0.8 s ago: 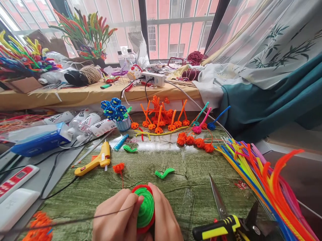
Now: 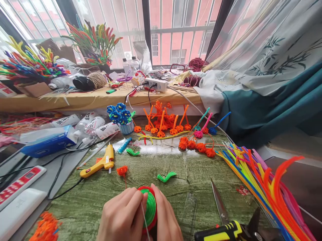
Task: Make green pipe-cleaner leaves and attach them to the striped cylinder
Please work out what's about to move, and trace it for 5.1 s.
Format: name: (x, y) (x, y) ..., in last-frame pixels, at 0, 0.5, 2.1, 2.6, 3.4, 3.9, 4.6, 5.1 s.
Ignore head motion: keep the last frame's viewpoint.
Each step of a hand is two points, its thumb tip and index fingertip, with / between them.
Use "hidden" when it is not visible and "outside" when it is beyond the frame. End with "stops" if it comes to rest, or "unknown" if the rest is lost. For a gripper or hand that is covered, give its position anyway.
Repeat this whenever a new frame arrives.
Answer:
red and yellow striped cylinder with green top: (149, 210) (151, 209) (163, 210) (157, 192) (158, 184) stops
thin brown floral wire: (145, 222) hidden (128, 198) (127, 189) (127, 179) (126, 184) (123, 182) (114, 186)
left hand: (141, 197)/(141, 219) (145, 199)/(144, 207) (141, 198)/(142, 217) (137, 185)/(140, 200) (140, 179)/(139, 195) (141, 182)/(141, 197) (137, 181)/(140, 191) (134, 180)/(137, 192)
right hand: (151, 214)/(153, 187) (148, 226)/(154, 190) (171, 204)/(168, 192) (165, 180)/(162, 175) (165, 174)/(162, 172) (163, 176)/(160, 176) (163, 173)/(161, 174) (167, 172)/(162, 173)

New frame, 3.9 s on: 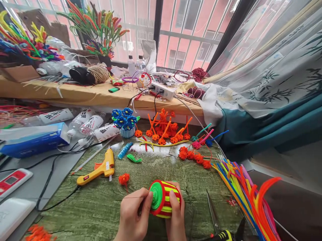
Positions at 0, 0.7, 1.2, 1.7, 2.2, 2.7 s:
thin brown floral wire: (135, 197) (132, 196) (123, 201) (127, 202) (132, 203) (133, 200)

